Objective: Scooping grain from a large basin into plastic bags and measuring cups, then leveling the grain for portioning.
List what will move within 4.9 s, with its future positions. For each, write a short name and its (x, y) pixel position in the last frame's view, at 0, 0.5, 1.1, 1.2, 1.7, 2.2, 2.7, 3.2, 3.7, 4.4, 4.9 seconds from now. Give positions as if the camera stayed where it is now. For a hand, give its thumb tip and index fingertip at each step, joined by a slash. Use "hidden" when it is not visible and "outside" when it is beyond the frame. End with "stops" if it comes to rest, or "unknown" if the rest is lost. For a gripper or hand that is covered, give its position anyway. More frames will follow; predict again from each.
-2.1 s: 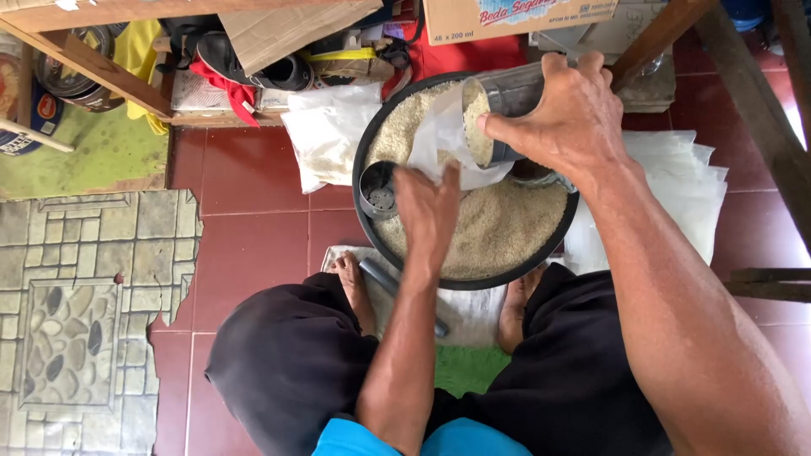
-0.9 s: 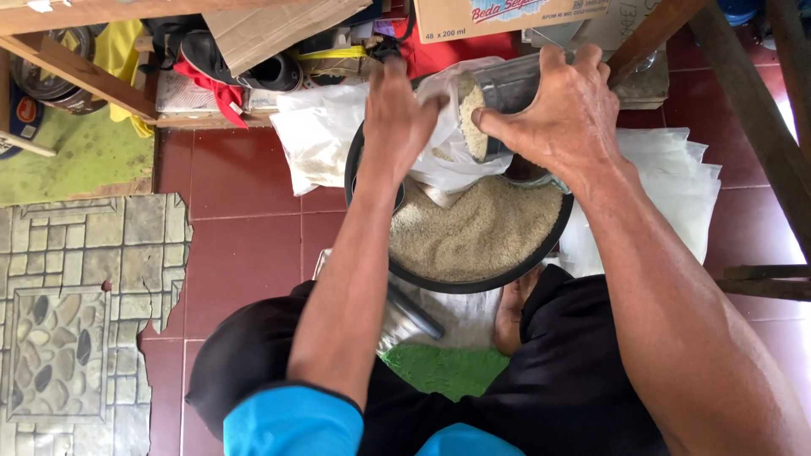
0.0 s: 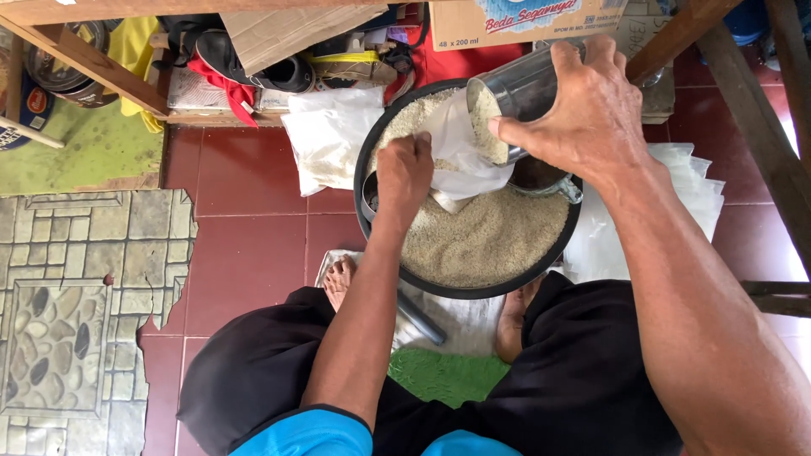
large metal measuring cup: (522, 101) (529, 88) (517, 85) (514, 85) (507, 85) (512, 81) (513, 76) (510, 67) (515, 68) (512, 60) (519, 55)
left hand: (422, 136)/(431, 165) (416, 128)/(409, 157) (412, 130)/(426, 141) (411, 126)/(424, 125) (415, 123)/(420, 118) (425, 110)/(443, 117) (423, 103)/(418, 134) (423, 106)/(441, 107) (421, 107)/(439, 107) (419, 108)/(408, 138) (422, 109)/(437, 108)
right hand: (497, 129)/(554, 54) (495, 125)/(554, 46) (482, 124)/(540, 43) (481, 123)/(535, 38) (472, 127)/(529, 52) (485, 123)/(540, 42) (482, 120)/(537, 41) (477, 122)/(531, 34) (481, 125)/(539, 41) (474, 117)/(533, 31) (481, 112)/(545, 27)

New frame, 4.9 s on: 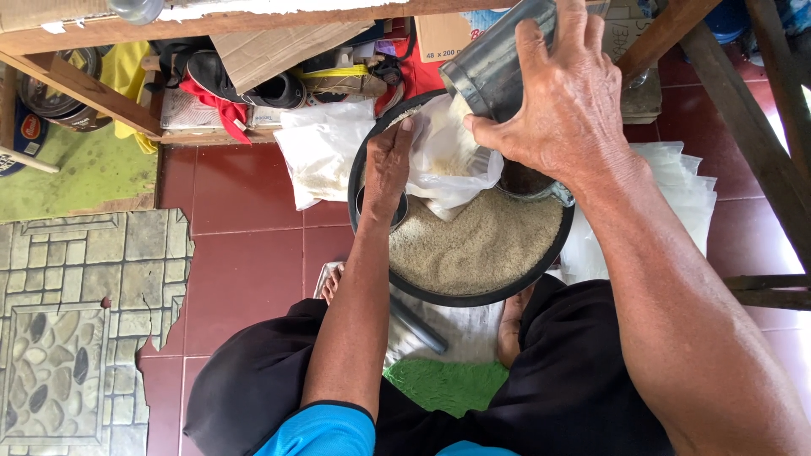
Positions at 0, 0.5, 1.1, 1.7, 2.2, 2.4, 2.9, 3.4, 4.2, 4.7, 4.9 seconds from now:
large metal measuring cup: (502, 63) (500, 63) (492, 61) (493, 64) (489, 69) (480, 73) (476, 81) (554, 110) (477, 258) stops
left hand: (410, 120)/(426, 118) (410, 121)/(427, 124) (411, 119)/(429, 122) (406, 118)/(400, 147) (404, 116)/(391, 146) (405, 116)/(390, 148) (407, 115)/(391, 148) (408, 117)/(392, 145) (403, 122)/(413, 133) (410, 121)/(426, 128) (419, 132)/(429, 119)
right hand: (468, 121)/(526, 35) (465, 121)/(521, 36) (460, 125)/(518, 35) (463, 125)/(521, 37) (461, 129)/(515, 38) (457, 131)/(505, 43) (459, 161)/(475, 69) (539, 119)/(594, 105) (497, 257)/(507, 254) (492, 135)/(525, 108) (455, 121)/(488, 99)

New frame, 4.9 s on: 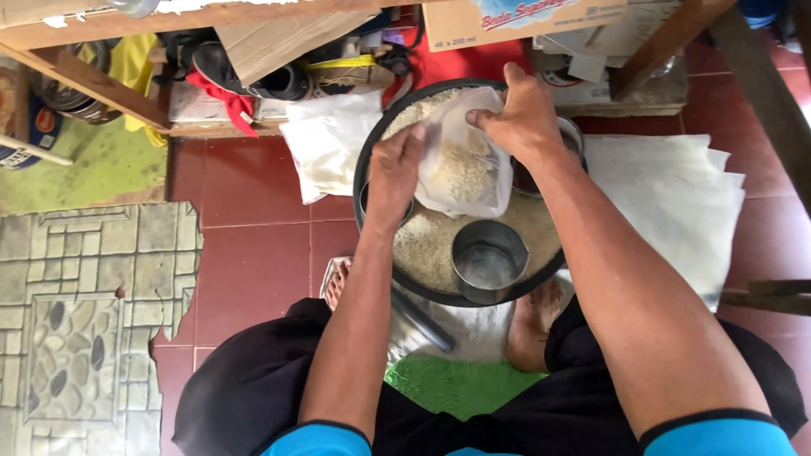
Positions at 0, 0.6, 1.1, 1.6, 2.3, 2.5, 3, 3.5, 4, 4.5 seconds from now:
translucent plastic bag: (463, 155) (466, 168) (466, 142) (454, 118) (421, 67) (406, 59) (451, 76) (463, 96) (452, 88) (460, 91)
left hand: (426, 129)/(438, 115) (432, 219)/(431, 224) (418, 178)/(431, 186) (395, 112)/(406, 119) (323, 10)/(338, 12) (319, 16)/(338, 29) (360, 32)/(379, 56) (371, 61)/(378, 74) (343, 46)/(355, 48) (333, 60)/(336, 63)
right hand: (465, 115)/(501, 92) (512, 85)/(504, 111) (519, 22)/(511, 15) (537, 20)/(511, 19) (523, 12)/(496, 18) (534, 15)/(507, 21) (560, 26)/(556, 24) (595, 30)/(557, 23) (622, 8)/(578, 15) (591, 70)/(560, 75)

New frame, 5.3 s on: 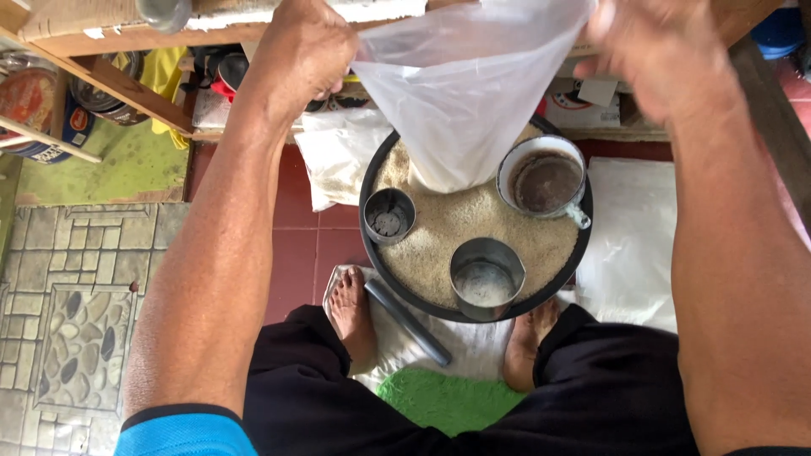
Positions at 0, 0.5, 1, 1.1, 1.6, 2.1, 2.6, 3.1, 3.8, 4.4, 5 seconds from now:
translucent plastic bag: (465, 95) (457, 85) (449, 84) (450, 82) (441, 93) (441, 89) (440, 89) (444, 99) (440, 98) (442, 108) (447, 121)
left hand: (348, 48)/(367, 58) (349, 40)/(324, 39) (425, 137)/(403, 98) (429, 121)/(414, 97) (410, 119)/(413, 124) (401, 115)/(416, 129) (399, 112)/(421, 118) (393, 113)/(390, 147) (394, 107)/(393, 118) (377, 103)/(399, 139) (396, 145)/(398, 158)
right hand: (578, 13)/outside (509, 83)/(504, 50) (504, 67)/(504, 58) (506, 66)/(507, 58) (504, 106)/(503, 92) (506, 92)/(504, 80) (508, 78)/(505, 82) (505, 83)/(507, 81) (503, 75)/(510, 78) (491, 64)/(516, 85) (511, 105)/(517, 100)

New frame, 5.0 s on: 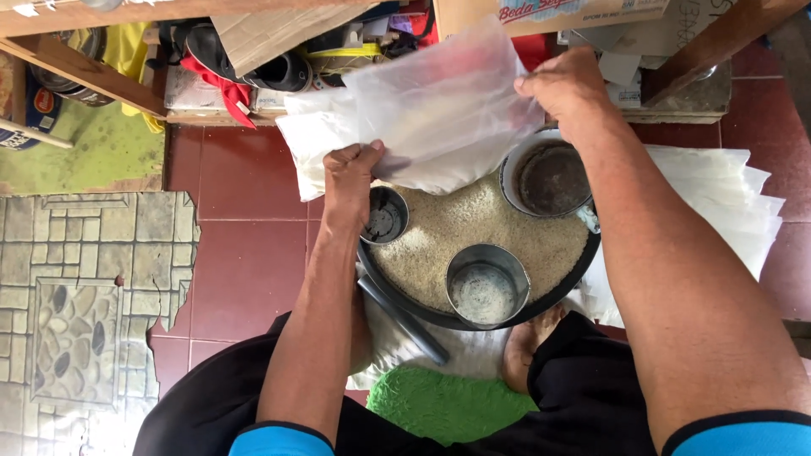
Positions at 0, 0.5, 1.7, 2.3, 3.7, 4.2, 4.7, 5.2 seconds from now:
translucent plastic bag: (444, 111) (448, 125) (425, 121) (453, 177) (461, 142) (493, 121) (475, 159) (429, 179)
left hand: (385, 142)/(387, 158) (434, 154)/(403, 116) (391, 100)/(389, 123) (351, 112)/(376, 117) (349, 134)/(426, 107) (486, 200)/(491, 196) (379, 172)/(456, 110) (331, 189)/(416, 129)
right hand: (519, 90)/(525, 84) (516, 103)/(525, 91) (469, 97)/(457, 99) (504, 146)/(543, 183) (538, 93)/(550, 155) (546, 69)/(606, 157) (520, 118)/(612, 199) (457, 151)/(573, 231)

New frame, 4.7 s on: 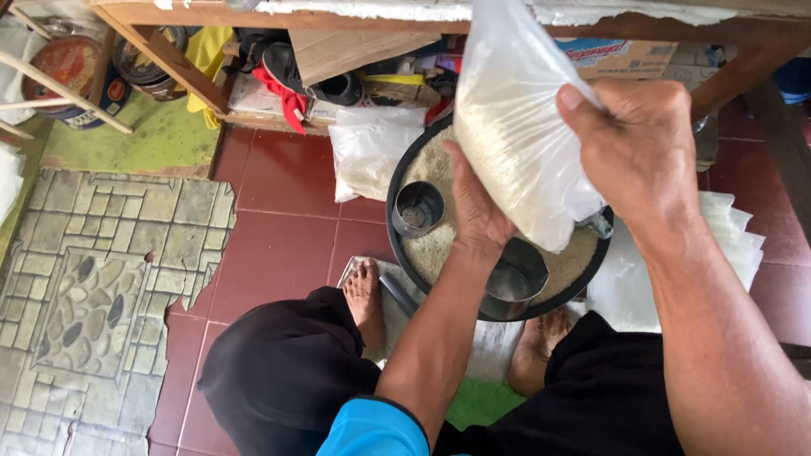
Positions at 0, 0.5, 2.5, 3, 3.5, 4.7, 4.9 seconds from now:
large metal measuring cup: (514, 276) (514, 276) (514, 276) (514, 276) (514, 276) (530, 187) (502, 107)
translucent plastic bag: (522, 133) (497, 145) (338, 160) (348, 173) stops
left hand: (443, 142)/(505, 104) (408, 147)/(476, 112) (323, 187)/(349, 184) (361, 199)/(361, 216) (362, 202)/(362, 218) (410, 194)/(411, 194) (409, 195)/(416, 198)
right hand: (564, 96)/(630, 142) (530, 97)/(608, 142) unknown

